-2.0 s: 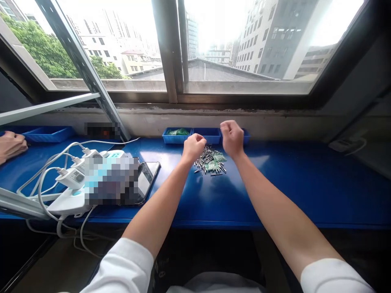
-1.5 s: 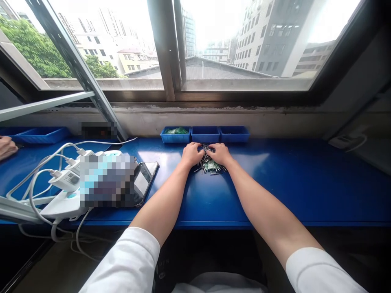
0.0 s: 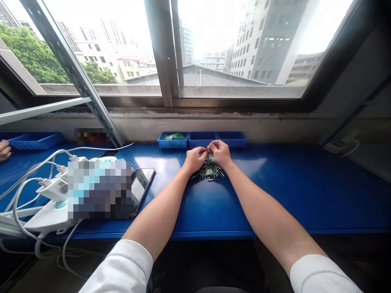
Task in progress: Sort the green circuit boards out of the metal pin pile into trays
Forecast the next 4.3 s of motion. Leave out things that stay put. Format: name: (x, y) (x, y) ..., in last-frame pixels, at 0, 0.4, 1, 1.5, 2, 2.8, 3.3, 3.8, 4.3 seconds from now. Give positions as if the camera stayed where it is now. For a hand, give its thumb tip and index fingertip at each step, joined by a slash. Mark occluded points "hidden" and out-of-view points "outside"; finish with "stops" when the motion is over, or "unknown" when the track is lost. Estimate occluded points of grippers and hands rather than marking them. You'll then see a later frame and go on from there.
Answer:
green circuit board in clear bag: (214, 161) (214, 161) (214, 161) (214, 161) (214, 161) (214, 161) (214, 161) (213, 155) (208, 152)
left hand: (206, 152)/(208, 152) (201, 152)/(204, 153) (195, 154)/(193, 150) (199, 155)/(196, 154) (200, 155)/(198, 155) (201, 156)/(202, 157) (201, 154)/(201, 154) (210, 156)/(210, 154) (203, 152)/(205, 151)
right hand: (209, 144)/(209, 146) (206, 150)/(204, 149) (220, 148)/(226, 135) (220, 150)/(226, 137) (214, 151)/(215, 145) (207, 155)/(206, 156) (207, 149)/(208, 150) (210, 142)/(213, 143) (206, 151)/(207, 149)

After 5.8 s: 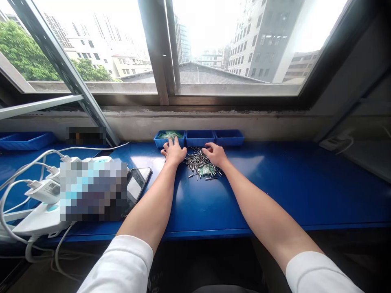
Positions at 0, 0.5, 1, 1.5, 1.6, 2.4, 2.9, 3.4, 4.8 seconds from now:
left hand: (185, 148)/(176, 137) (186, 149)/(178, 138) (198, 154)/(198, 155) (200, 152)/(200, 149) (201, 152)/(202, 148) (200, 149)/(202, 149) (199, 148)/(200, 148) (192, 148)/(191, 144) (196, 155)/(199, 156)
right hand: (203, 149)/(204, 146) (201, 152)/(203, 147) (199, 157)/(200, 155) (202, 146)/(201, 148) (202, 144)/(201, 148) (203, 143)/(204, 148) (204, 145)/(202, 145) (214, 144)/(222, 131) (201, 156)/(201, 155)

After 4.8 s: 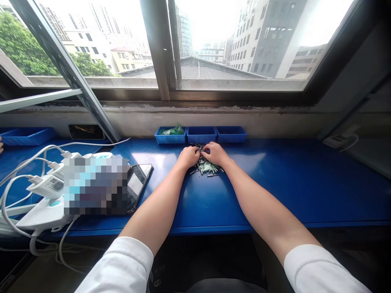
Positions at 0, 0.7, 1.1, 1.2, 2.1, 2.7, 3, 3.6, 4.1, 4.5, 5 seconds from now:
metal pin: hidden (202, 146) (201, 144) (201, 144) (227, 128) hidden hidden hidden hidden hidden hidden
metal pin: hidden hidden hidden hidden hidden hidden hidden (203, 147) (203, 144) (204, 145) (212, 132)
left hand: (198, 151)/(201, 152) (199, 147)/(201, 147) (197, 143)/(200, 145) (197, 143)/(199, 145) (196, 146)/(192, 141) (199, 150)/(197, 146) (199, 151)/(200, 150) (198, 149)/(200, 148) (201, 147)/(204, 146) (199, 145)/(202, 147) (194, 145)/(196, 143)
right hand: (203, 153)/(203, 152) (205, 148)/(203, 149) (204, 147)/(204, 145) (205, 145)/(205, 145) (220, 142)/(225, 131) (206, 148)/(207, 142) (202, 153)/(201, 150) (203, 149)/(202, 149) (203, 144)/(204, 145) (206, 143)/(207, 145) (214, 140)/(214, 135)

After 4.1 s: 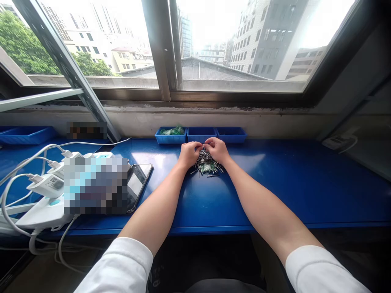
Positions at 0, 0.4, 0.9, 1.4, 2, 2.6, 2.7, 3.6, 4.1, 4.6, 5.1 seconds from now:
metal pin: (203, 144) (204, 145) (212, 133) (226, 129) hidden hidden hidden hidden hidden hidden hidden
metal pin: hidden hidden hidden hidden hidden hidden hidden (204, 145) (204, 146) (202, 146) (210, 134)
left hand: (201, 147)/(204, 147) (199, 146)/(202, 147) (194, 146)/(195, 144) (195, 149)/(196, 147) (196, 150)/(197, 148) (197, 150)/(198, 150) (197, 150)/(198, 150) (203, 150)/(204, 147) (202, 147)/(204, 147) (201, 147)/(202, 148) (197, 149)/(194, 147)
right hand: (203, 145)/(204, 145) (206, 143)/(207, 146) (214, 140)/(214, 136) (217, 147)/(222, 131) (211, 146)/(213, 136) (202, 154)/(200, 152) (202, 154)/(200, 153) (206, 143)/(206, 148) (205, 142)/(207, 149) (203, 145)/(202, 147) (208, 146)/(210, 135)

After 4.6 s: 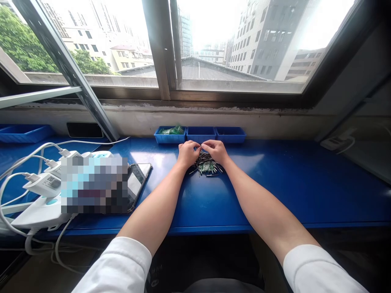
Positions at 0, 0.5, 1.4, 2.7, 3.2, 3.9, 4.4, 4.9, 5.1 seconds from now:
metal pin: (201, 146) (210, 134) hidden hidden hidden hidden hidden hidden hidden
metal pin: hidden hidden hidden (201, 146) (202, 144) (200, 144) (219, 128) hidden hidden
left hand: (201, 147)/(201, 147) (196, 149)/(194, 146) (197, 151)/(195, 148) (200, 149)/(202, 147) (200, 145)/(201, 149) (198, 142)/(198, 149) (192, 144)/(192, 146) (199, 149)/(196, 145) (201, 152)/(200, 149)
right hand: (203, 145)/(201, 147) (207, 146)/(209, 134) (206, 145)/(208, 139) (202, 146)/(201, 151) (203, 142)/(205, 149) (208, 140)/(202, 144) (220, 133)/(221, 130) (213, 142)/(214, 138) (204, 151)/(204, 148)

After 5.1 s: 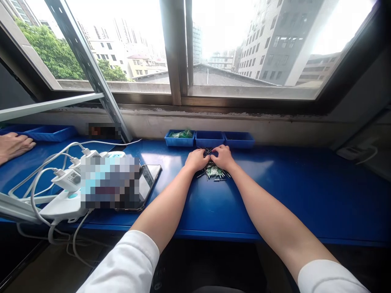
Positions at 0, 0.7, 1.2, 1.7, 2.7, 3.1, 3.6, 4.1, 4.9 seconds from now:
right hand: (212, 155)/(212, 152) (212, 154)/(212, 156) (212, 150)/(210, 151) (213, 149)/(213, 149) (224, 151)/(229, 138) (220, 150)/(221, 142) (211, 156)/(210, 157) (212, 153)/(211, 155) (212, 147)/(214, 150)

